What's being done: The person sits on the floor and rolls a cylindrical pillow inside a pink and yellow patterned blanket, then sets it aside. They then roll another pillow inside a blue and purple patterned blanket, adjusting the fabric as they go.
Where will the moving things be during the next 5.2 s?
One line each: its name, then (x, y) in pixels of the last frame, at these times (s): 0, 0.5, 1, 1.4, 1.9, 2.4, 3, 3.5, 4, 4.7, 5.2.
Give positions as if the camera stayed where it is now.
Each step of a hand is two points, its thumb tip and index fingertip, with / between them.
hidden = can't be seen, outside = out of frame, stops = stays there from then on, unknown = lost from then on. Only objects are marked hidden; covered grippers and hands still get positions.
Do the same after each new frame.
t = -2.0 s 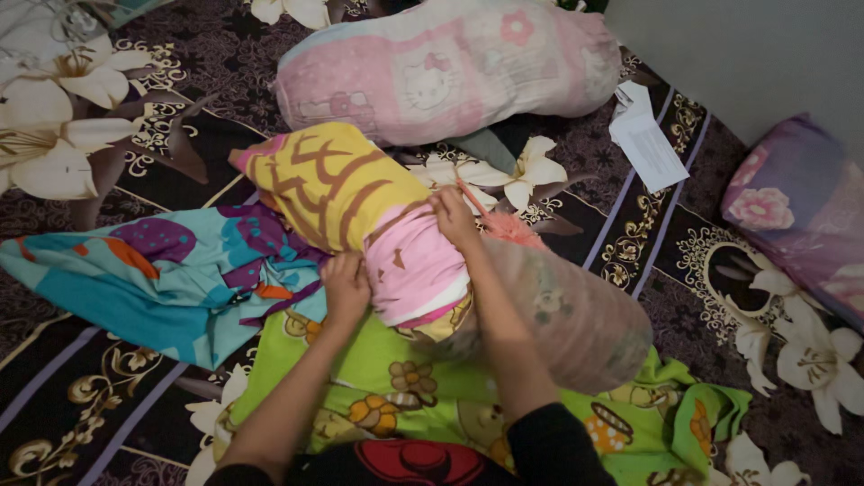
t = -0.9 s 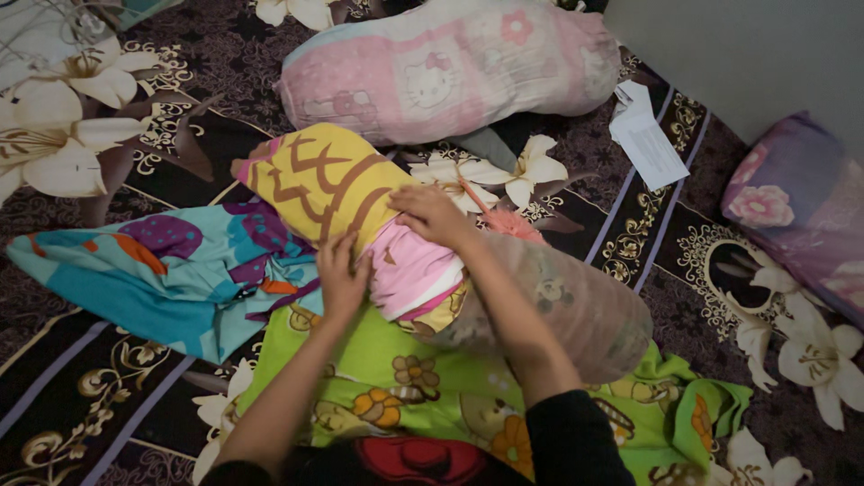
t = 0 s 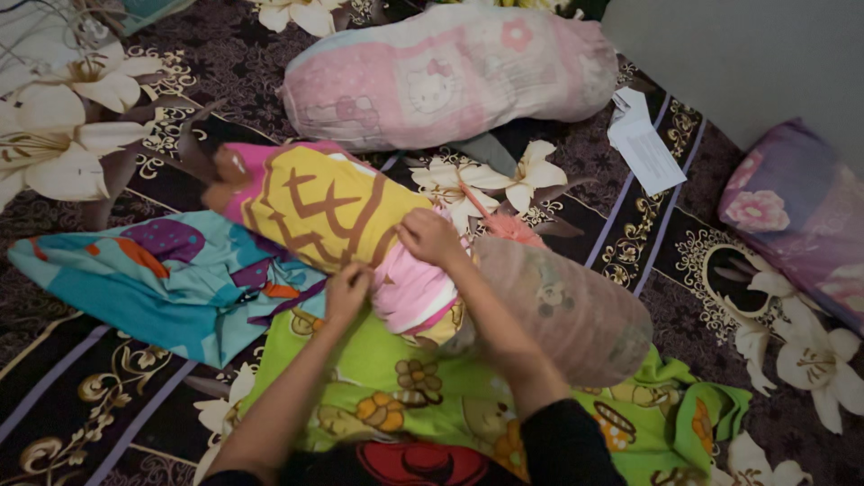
brown bolster pillow: (551, 308) (555, 306) (562, 308) (576, 319) (566, 322) (567, 317) (564, 319) (562, 318) (568, 311) (561, 311) (542, 310)
pink and yellow patterned pillow cover: (351, 227) (350, 226) (389, 197) (429, 183) (389, 221) (387, 215) (385, 218) (387, 221) (393, 210) (389, 213) (401, 217)
left hand: (367, 275)/(370, 273) (343, 281)/(337, 269) (362, 248)/(357, 226) (390, 244)/(390, 234) (382, 294)/(381, 292) (372, 255)/(365, 242) (390, 271)/(386, 268) (390, 269)/(390, 275) (387, 223)/(374, 214) (399, 254)/(392, 255) (401, 192)/(402, 177)
right hand: (400, 229)/(410, 229) (436, 198)/(416, 183) (469, 201)/(460, 196) (522, 209)/(510, 210) (484, 207)/(482, 210) (435, 216)/(435, 207) (457, 224)/(460, 228) (455, 230)/(461, 238) (463, 187)/(462, 178) (464, 212)/(467, 212) (556, 229)/(566, 228)

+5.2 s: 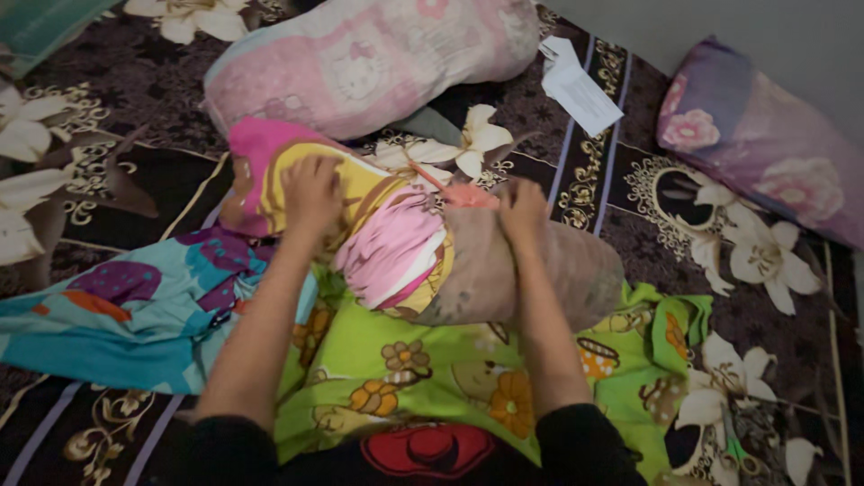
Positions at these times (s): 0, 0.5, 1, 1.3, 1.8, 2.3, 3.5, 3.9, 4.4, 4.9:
brown bolster pillow: (506, 270) (506, 274) (501, 205) (423, 236) (426, 228) (437, 213) (436, 248) (438, 247) (444, 245) (493, 250)
pink and yellow patterned pillow cover: (348, 209) (347, 218) (269, 186) (224, 259) (212, 254) (225, 232) (223, 295) (212, 308) (219, 309) (254, 295)
left hand: (342, 183)/(339, 168) (349, 194)/(353, 188) (250, 206)/(244, 191) (246, 313)/(235, 298) (228, 267)/(212, 263) (230, 194)/(216, 185) (209, 223)/(204, 232) (196, 261)/(188, 259) (192, 262)/(191, 266) (197, 263)/(194, 264)
right hand: (505, 189)/(514, 185) (483, 218)/(489, 224) (515, 205)/(513, 209) (425, 251)/(439, 258) (415, 229)/(425, 226) (350, 186)/(354, 185) (360, 293)/(371, 303) (310, 211)/(334, 216) (334, 205)/(352, 200) (448, 192)/(456, 192)

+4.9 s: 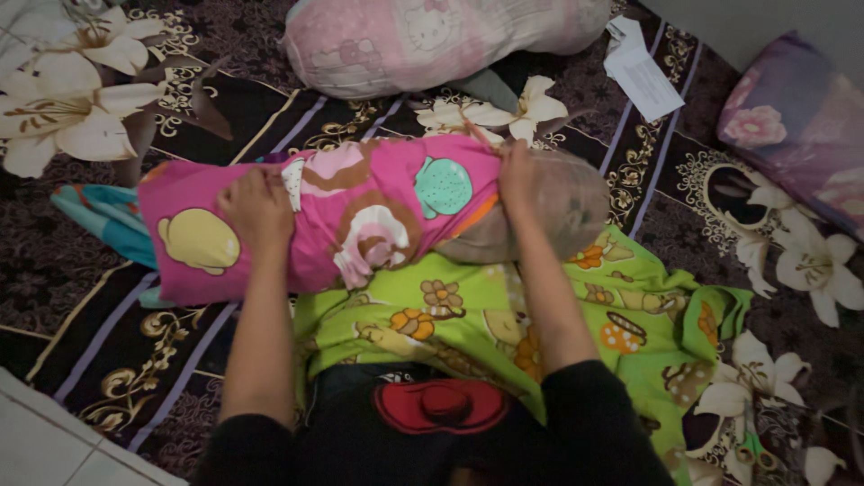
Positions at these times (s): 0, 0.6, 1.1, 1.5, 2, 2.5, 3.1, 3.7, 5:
brown bolster pillow: (547, 205) (554, 214) (557, 217) (544, 207) (559, 204) (485, 164) (483, 159) (473, 165) (502, 156)
pink and yellow patterned pillow cover: (317, 216) (321, 222) (317, 234) (310, 238) (311, 224) (266, 190) (261, 203) (265, 210) (276, 205)
left hand: (276, 173)/(271, 176) (267, 164)/(251, 177) (301, 174)/(278, 189) (302, 191)/(289, 198) (272, 172)/(269, 177) (262, 209)/(257, 208) (241, 189)/(229, 196) (254, 162)/(235, 146) (245, 168)/(225, 157)
right hand: (506, 149)/(514, 150) (503, 176)/(508, 181) (501, 188)/(505, 192) (429, 138)/(444, 136) (472, 137)/(476, 143) (452, 193)/(463, 194) (428, 178)/(440, 179) (387, 166)/(396, 160) (421, 102)/(427, 91)

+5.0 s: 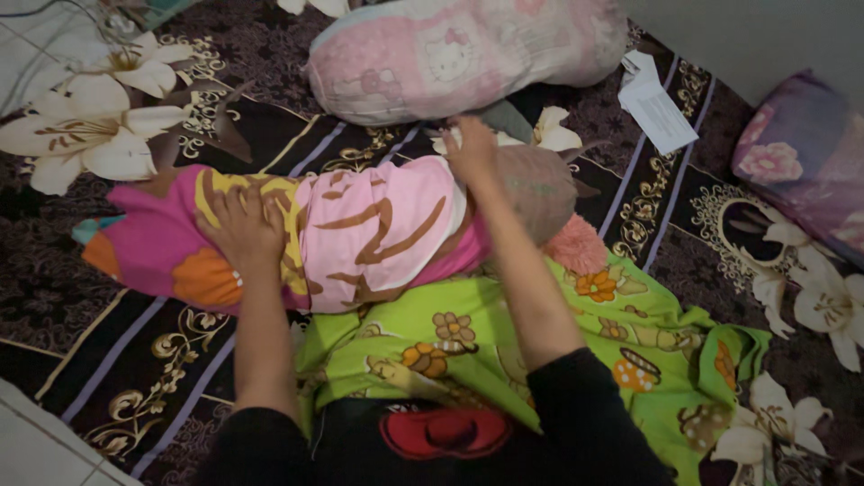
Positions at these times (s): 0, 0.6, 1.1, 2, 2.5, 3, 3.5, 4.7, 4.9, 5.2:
brown bolster pillow: (529, 192) (530, 194) (529, 199) (554, 194) (541, 209) (545, 220) (550, 223) (552, 156) (524, 187) (524, 187)
pink and yellow patterned pillow cover: (300, 236) (304, 233) (306, 233) (305, 232) (302, 239) (301, 249) (303, 246) (309, 178) (310, 213) (306, 221)
left hand: (271, 199)/(253, 188) (272, 197)/(254, 186) (269, 193)/(252, 183) (273, 196)/(255, 186) (274, 201)/(255, 188) (276, 209)/(255, 200) (275, 204)/(260, 200) (265, 192)/(265, 176) (300, 245)/(298, 227) (298, 257)/(295, 242)
right hand: (447, 136)/(454, 125) (438, 169)/(452, 168) (443, 170)/(450, 172) (482, 150)/(495, 151) (487, 180)/(500, 184) (488, 200)/(500, 208) (491, 198)/(500, 208) (518, 187)/(528, 200) (490, 238)/(501, 245) (495, 227)/(501, 233)

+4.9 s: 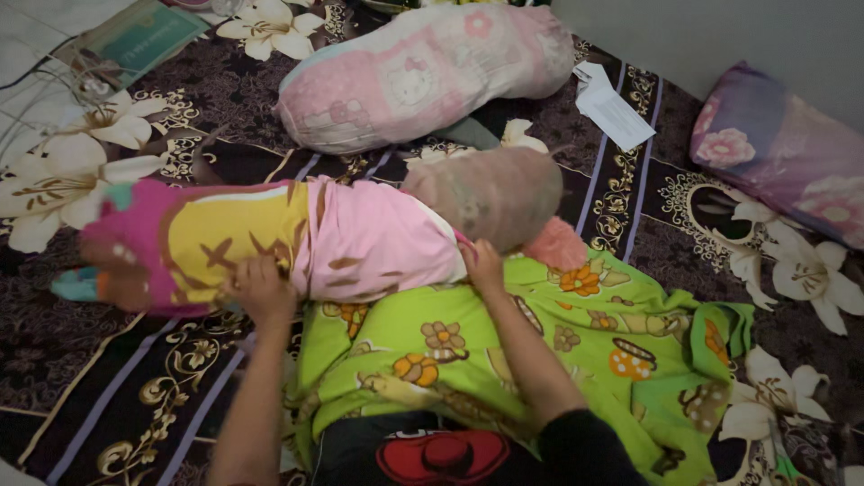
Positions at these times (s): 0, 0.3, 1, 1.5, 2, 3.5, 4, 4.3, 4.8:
brown bolster pillow: (486, 193) (485, 192) (478, 198) (508, 189) (510, 200) (507, 211) (529, 209) (530, 212) (593, 193)
pink and yellow patterned pillow cover: (283, 243) (279, 251) (269, 247) (283, 247) (279, 248) (290, 271) (296, 266) (290, 264) (341, 221)
left hand: (276, 275)/(272, 258) (275, 287)/(270, 272) (254, 200)/(241, 190) (265, 209)/(241, 208) (256, 215)/(237, 218) (267, 237)/(263, 234) (260, 238)/(254, 240) (259, 236)/(250, 236) (304, 191)/(291, 192)
right hand: (463, 247)/(474, 252) (465, 234)/(471, 240) (400, 206)/(408, 204) (459, 172)/(455, 165) (480, 204)/(488, 212) (415, 183)/(417, 177) (471, 169)/(480, 167) (479, 167)/(484, 166) (559, 161)/(566, 168)

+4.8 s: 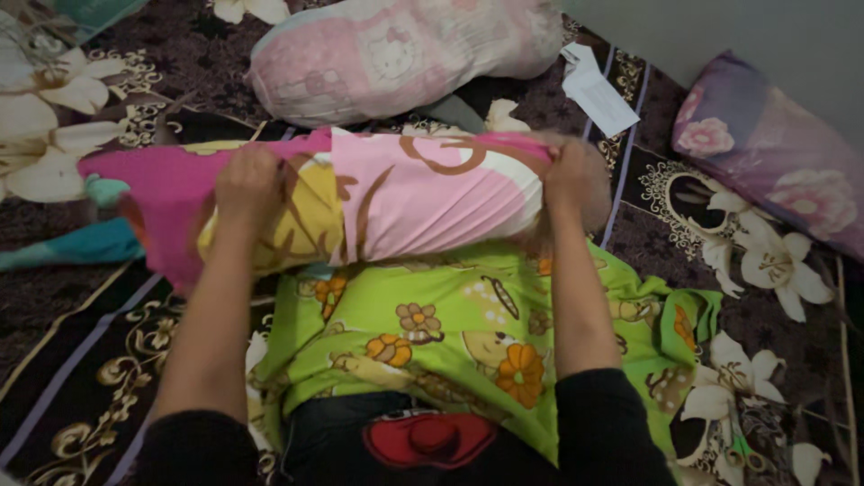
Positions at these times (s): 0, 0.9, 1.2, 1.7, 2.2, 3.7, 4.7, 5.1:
brown bolster pillow: (589, 182) (540, 202) (546, 201) (557, 202) (587, 192) (577, 253) (592, 136) (531, 195)
pink and yellow patterned pillow cover: (324, 200) (325, 207) (318, 202) (327, 194) (364, 200) (365, 213) (362, 171) (312, 191)
left hand: (283, 165)/(269, 166) (276, 263)/(267, 257) (282, 254)/(271, 250) (297, 147)/(288, 135) (311, 159)/(305, 156) (305, 162)/(295, 165) (234, 155)/(221, 142) (306, 223)/(295, 221)
right hand: (555, 146)/(562, 153) (508, 239)/(516, 241) (476, 178)/(494, 177) (518, 182)/(531, 177) (592, 201)/(601, 207) (570, 184)/(573, 186) (611, 179)/(613, 189) (522, 236)/(530, 239)

